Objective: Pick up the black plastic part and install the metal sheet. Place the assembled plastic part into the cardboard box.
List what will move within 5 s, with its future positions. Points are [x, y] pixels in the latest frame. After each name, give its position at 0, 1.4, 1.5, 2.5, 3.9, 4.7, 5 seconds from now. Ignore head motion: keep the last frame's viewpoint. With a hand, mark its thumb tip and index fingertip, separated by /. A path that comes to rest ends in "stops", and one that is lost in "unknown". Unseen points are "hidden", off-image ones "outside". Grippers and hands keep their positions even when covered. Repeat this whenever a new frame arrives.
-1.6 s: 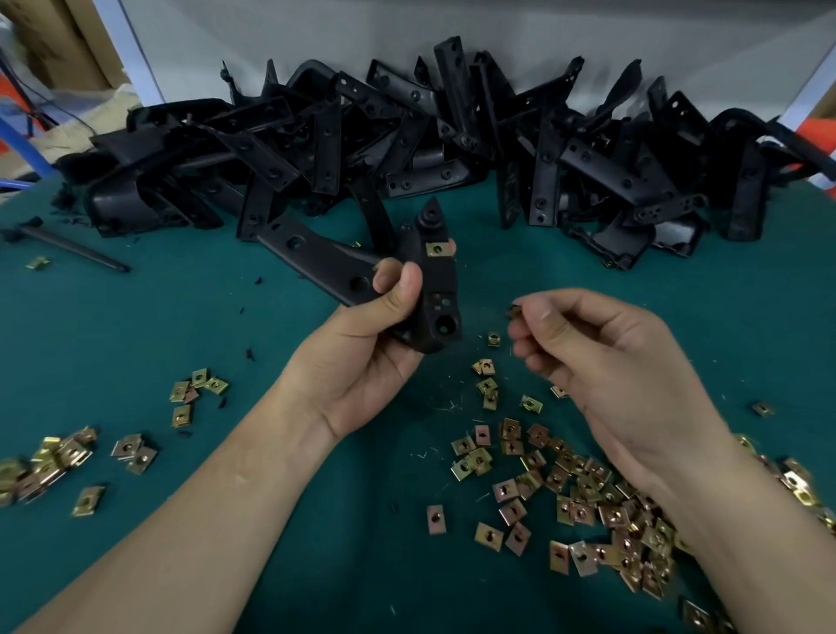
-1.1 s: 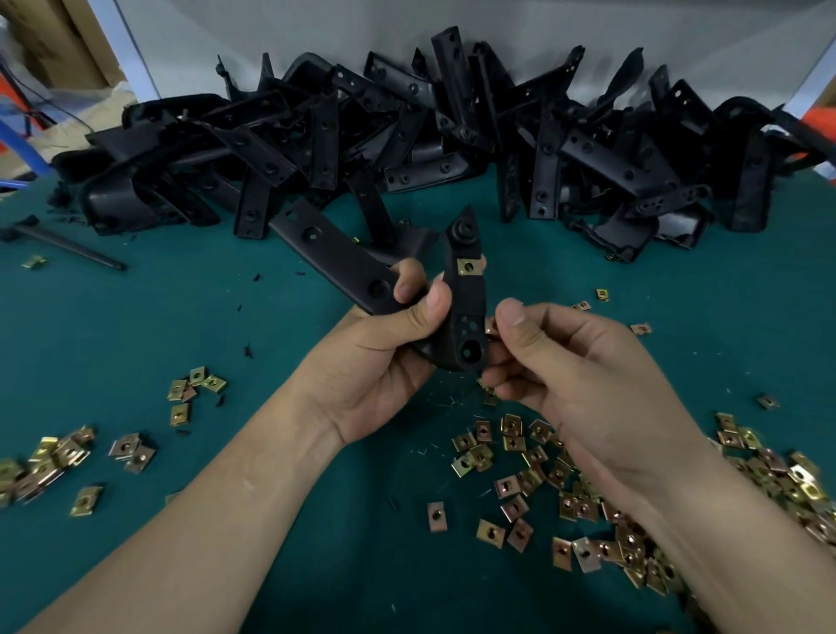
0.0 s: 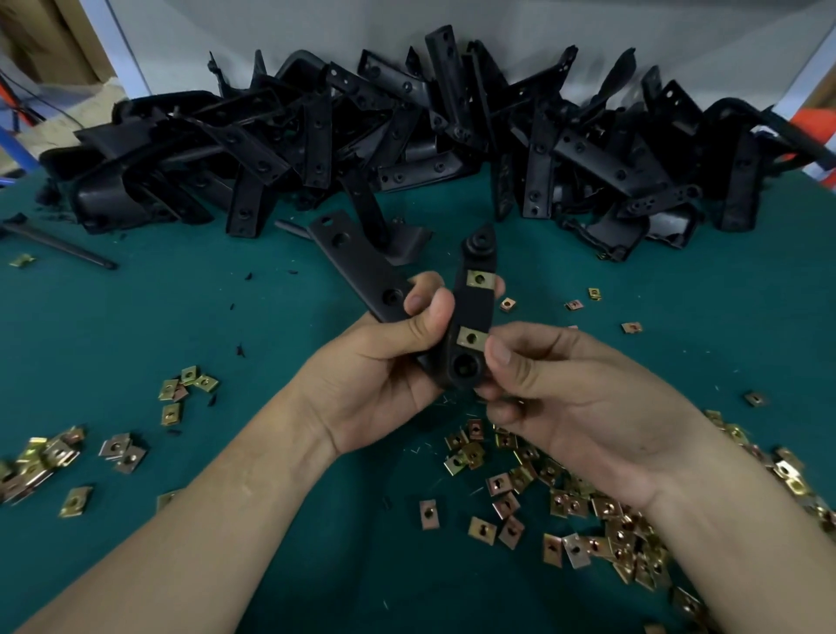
black plastic bracket: [395, 244] [395, 244] [395, 244] [395, 244] [396, 283] [407, 280] [403, 273]
pile of brass metal clips: [601, 510] [601, 510] [601, 510] [601, 510] [717, 533] [552, 459] [550, 463]
left hand: [460, 308]/[424, 304] outside outside [344, 313]/[343, 275] [464, 299]/[437, 285] [466, 289]/[446, 275] [468, 290]/[448, 271]

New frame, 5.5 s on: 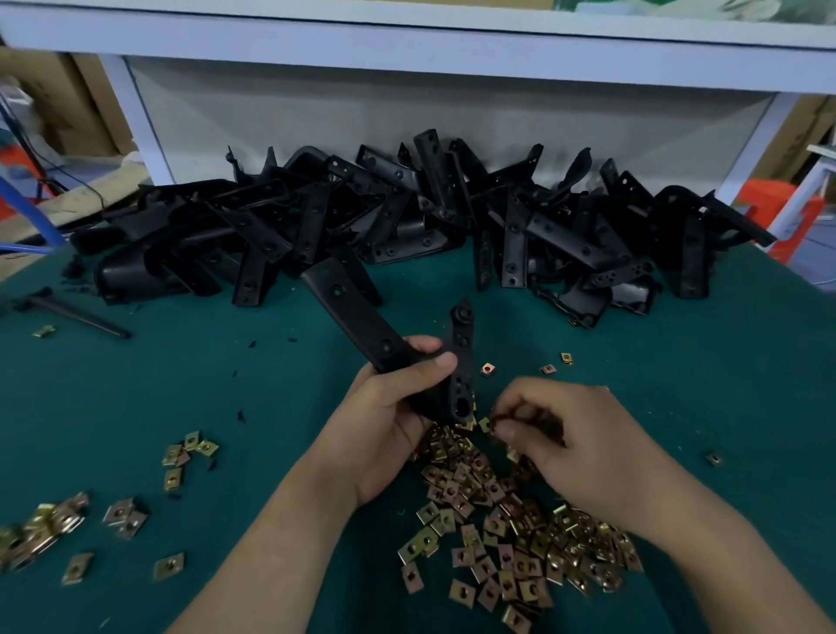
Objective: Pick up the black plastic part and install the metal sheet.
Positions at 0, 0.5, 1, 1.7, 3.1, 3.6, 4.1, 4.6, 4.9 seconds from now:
black plastic bracket: [395, 354] [406, 364] [410, 368] [409, 367] [424, 380] [387, 359] stops
brass metal clip: [494, 424] [503, 370] [500, 372] [505, 366] [494, 376] [453, 337] [458, 342] stops
left hand: [458, 365]/[443, 345] [466, 367]/[461, 367] [468, 370]/[465, 373] [467, 371]/[459, 370] [484, 391]/[469, 390] [436, 346]/[434, 349] [444, 350]/[441, 353] [446, 355]/[441, 353] [447, 358]/[442, 355]
right hand: [493, 424]/[492, 428] [519, 381]/[500, 363] [508, 384]/[488, 357] [520, 385]/[506, 343] [504, 383]/[485, 364] [490, 465]/[485, 457] [501, 451]/[482, 442] [466, 466]/[468, 441] [475, 470]/[475, 462]

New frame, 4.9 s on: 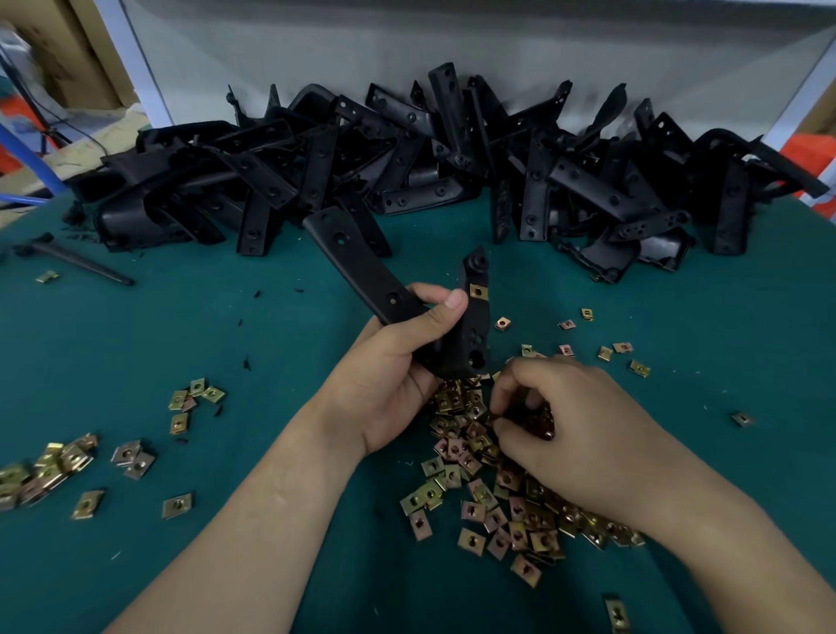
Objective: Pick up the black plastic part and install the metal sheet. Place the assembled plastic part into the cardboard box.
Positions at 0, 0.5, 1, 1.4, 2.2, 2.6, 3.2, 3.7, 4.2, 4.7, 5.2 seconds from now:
black plastic bracket: [402, 307] [404, 309] [409, 310] [413, 312] [414, 313] [425, 321] [460, 321] outside hidden hidden hidden
brass metal clip: [479, 292] [480, 293] [486, 297] [492, 300] [489, 291] [504, 306] [542, 295] outside hidden hidden hidden
brass metal clip: hidden [500, 376] [512, 367] [509, 341] [500, 347] hidden hidden hidden hidden hidden hidden
left hand: [462, 305]/[456, 303] [465, 304]/[460, 306] [469, 310]/[465, 312] [474, 313]/[471, 317] [465, 311]/[461, 310] [482, 322]/[468, 319] [461, 297]/[472, 251] [772, 422]/[780, 329] unknown
right hand: [488, 423]/[488, 415] [506, 374]/[494, 374] [513, 372]/[500, 359] [522, 357]/[506, 337] [518, 355]/[503, 328] [505, 363]/[498, 340] [528, 333]/[553, 280] outside unknown

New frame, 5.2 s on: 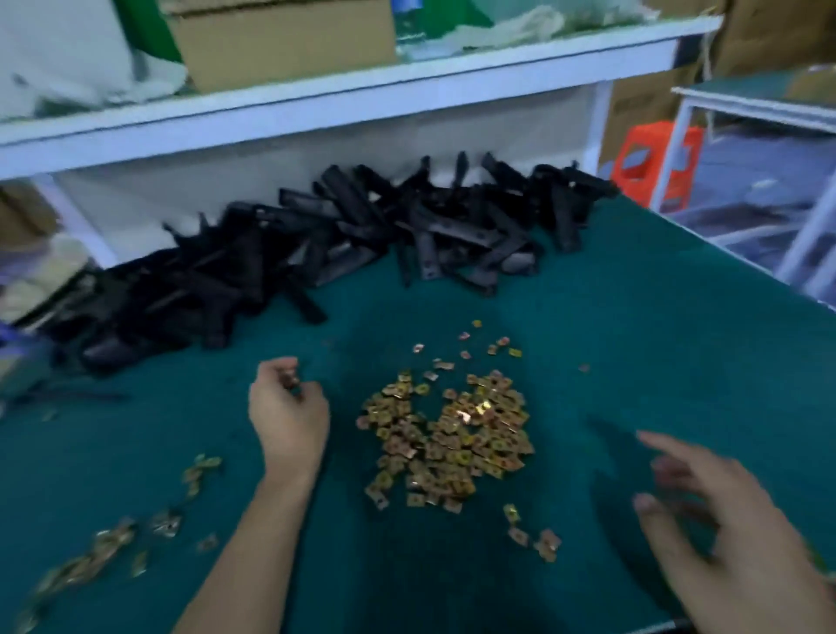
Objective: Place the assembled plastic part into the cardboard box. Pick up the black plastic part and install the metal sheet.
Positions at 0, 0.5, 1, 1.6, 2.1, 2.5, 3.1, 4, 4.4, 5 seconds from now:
black plastic bracket: [303, 302] [287, 302] [286, 340] [303, 367] [306, 375] [311, 380] [315, 382] [339, 415] [340, 417] [320, 388]
brass metal clip: hidden hidden hidden hidden hidden hidden [475, 385] [385, 354] [388, 363] [336, 319]
left hand: [303, 387]/[298, 371] [275, 346]/[270, 336] [272, 317]/[241, 322] [319, 334]/[324, 313] [310, 319]/[324, 317] [321, 324]/[330, 312] [329, 330]/[343, 312] [375, 364]/[390, 349] [381, 372]/[397, 346] [334, 331]/[350, 317]
right hand: [633, 513]/[620, 439] [297, 328]/[303, 300] [326, 363]/[314, 373] [516, 362]/[512, 343] [498, 431]/[485, 398] [491, 414]/[476, 395] [476, 390]/[459, 384] [395, 359]/[387, 348] [387, 373]/[399, 350] [475, 444]/[456, 417]

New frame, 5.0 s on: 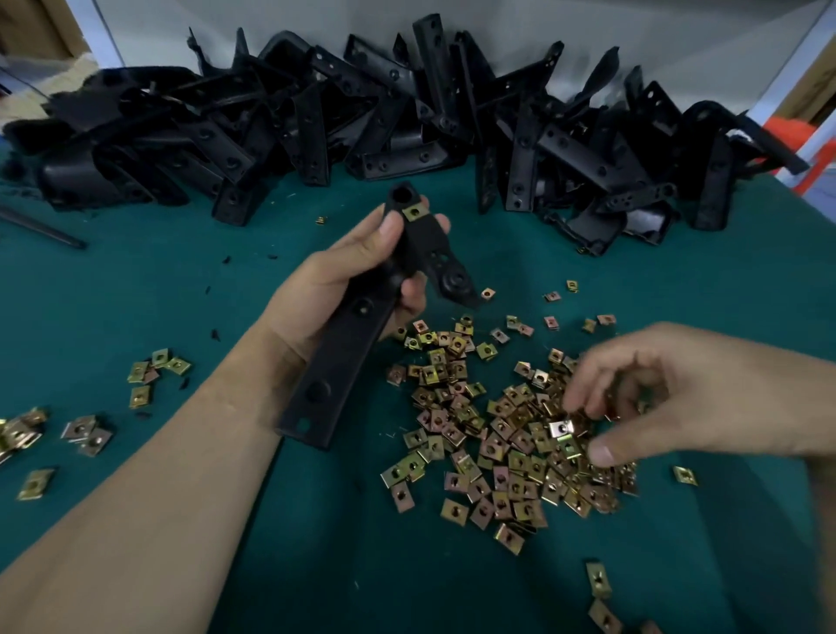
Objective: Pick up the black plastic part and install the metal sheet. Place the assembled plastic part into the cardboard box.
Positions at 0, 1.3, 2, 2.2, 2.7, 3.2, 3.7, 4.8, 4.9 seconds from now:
black plastic bracket: [362, 311] [376, 315] [387, 334] [389, 336] [391, 338] [391, 341] [405, 321] hidden hidden
brass metal clip: [414, 212] [431, 227] [445, 249] [446, 246] [443, 243] [447, 246] [458, 230] hidden hidden
brass metal clip: hidden [515, 324] [478, 295] [479, 290] [477, 289] [464, 297] [486, 275] hidden hidden
left hand: [407, 229]/[432, 217] [417, 239]/[435, 243] [456, 316]/[461, 262] [459, 316]/[457, 261] [460, 301]/[457, 258] [460, 315]/[451, 271] [452, 286]/[458, 234] outside outside
right hand: [589, 474]/[553, 415] [524, 335]/[508, 324] [492, 297]/[491, 291] [490, 286]/[491, 292] [493, 285]/[483, 292] [486, 295]/[471, 307] [478, 292]/[488, 269] unknown

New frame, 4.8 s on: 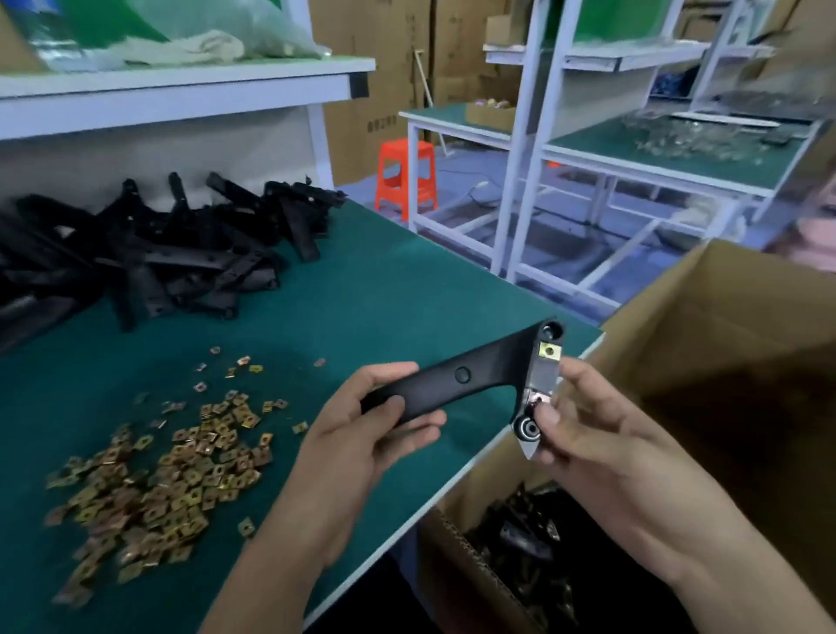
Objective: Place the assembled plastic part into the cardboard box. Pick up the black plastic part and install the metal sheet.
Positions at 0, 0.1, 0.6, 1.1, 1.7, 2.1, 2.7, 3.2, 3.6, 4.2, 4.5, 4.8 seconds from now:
black plastic bracket: [468, 374] [524, 389] [635, 497] hidden hidden hidden hidden hidden hidden hidden hidden hidden
black plastic bracket: outside outside outside outside outside outside outside outside outside [2, 444] [13, 447] [46, 462]
brass metal clip: [550, 350] [614, 372] [721, 518] hidden hidden hidden hidden hidden hidden hidden hidden hidden
brass metal clip: [538, 397] [602, 419] hidden hidden hidden hidden hidden hidden hidden hidden hidden hidden
brass metal clip: hidden hidden hidden hidden hidden hidden hidden hidden hidden hidden [136, 457] [116, 447]
left hand: [396, 401]/[416, 374] [447, 412]/[474, 388] [567, 482]/[601, 473] [563, 509]/[566, 465] outside/[6, 468] outside outside outside outside outside outside outside
right hand: [542, 431]/[529, 371] [593, 448]/[579, 390] [694, 560]/[687, 521] [676, 583]/[687, 546] [219, 498]/[189, 448] outside outside outside outside [151, 501]/[134, 478] [135, 461]/[136, 456] [120, 443]/[107, 448]

